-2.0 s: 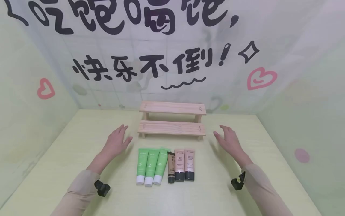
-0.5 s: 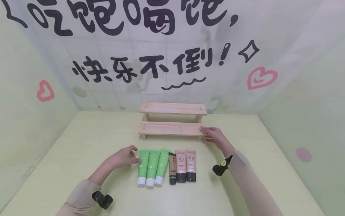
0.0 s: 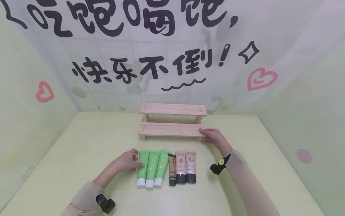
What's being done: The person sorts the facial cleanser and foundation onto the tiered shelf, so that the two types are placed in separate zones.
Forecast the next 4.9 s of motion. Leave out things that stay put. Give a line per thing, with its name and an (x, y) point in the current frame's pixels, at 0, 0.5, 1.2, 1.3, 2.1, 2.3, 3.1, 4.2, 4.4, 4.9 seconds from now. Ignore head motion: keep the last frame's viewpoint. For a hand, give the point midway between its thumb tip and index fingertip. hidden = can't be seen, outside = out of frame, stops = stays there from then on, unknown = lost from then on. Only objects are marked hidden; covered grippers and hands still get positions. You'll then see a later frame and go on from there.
green facial cleanser tube: (142, 169) (144, 169) (144, 169) (144, 169) (144, 164) (147, 162) (157, 153) (166, 142) (168, 138) (173, 130)
left hand: (140, 161) (144, 166) (144, 168) (143, 168) (144, 163) (146, 161) (159, 150) (167, 141) (169, 137) (174, 129)

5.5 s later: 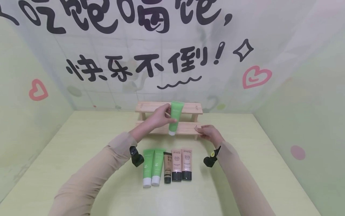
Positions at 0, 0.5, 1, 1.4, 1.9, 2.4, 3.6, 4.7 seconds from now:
green facial cleanser tube: (175, 118) (180, 110) (184, 102) (188, 96) (192, 95) stops
left hand: (176, 117) (181, 109) (185, 100) (189, 95) (193, 92) (194, 93) (178, 109) (157, 137)

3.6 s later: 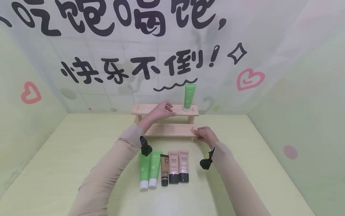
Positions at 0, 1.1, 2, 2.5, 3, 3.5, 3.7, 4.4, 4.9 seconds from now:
green facial cleanser tube: (144, 172) (144, 172) (144, 172) (145, 168) (147, 169) (146, 168) (146, 166) (150, 159) (154, 155)
left hand: (174, 111) (154, 139) (142, 161) (145, 160) (148, 169) (147, 169) (146, 166) (151, 160) (154, 156)

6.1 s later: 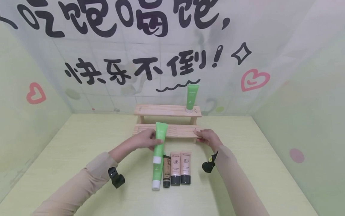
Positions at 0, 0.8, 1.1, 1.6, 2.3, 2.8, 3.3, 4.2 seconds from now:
green facial cleanser tube: (160, 143) (160, 131) (160, 125) (162, 119) (164, 110) (166, 101) (170, 96) (171, 97)
left hand: (161, 142) (162, 130) (161, 124) (163, 118) (164, 109) (166, 99) (170, 95) (167, 100)

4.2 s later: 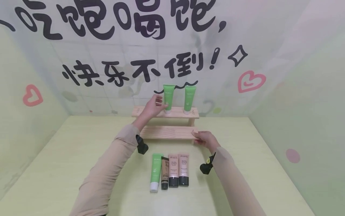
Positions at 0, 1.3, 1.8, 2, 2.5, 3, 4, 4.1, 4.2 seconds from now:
left hand: (165, 101) (154, 142) (154, 154) (155, 159) (157, 167) stops

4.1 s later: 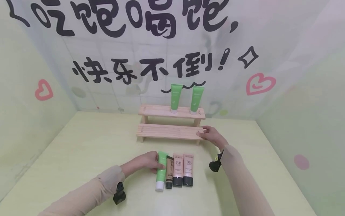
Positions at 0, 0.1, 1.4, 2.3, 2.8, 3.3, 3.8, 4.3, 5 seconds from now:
green facial cleanser tube: (161, 171) (162, 171) (159, 161) (159, 137) (157, 125) (154, 113) (153, 103) (153, 96) (153, 97)
left hand: (163, 169) (163, 169) (160, 157) (159, 133) (156, 121) (152, 109) (152, 99) (151, 92) (150, 94)

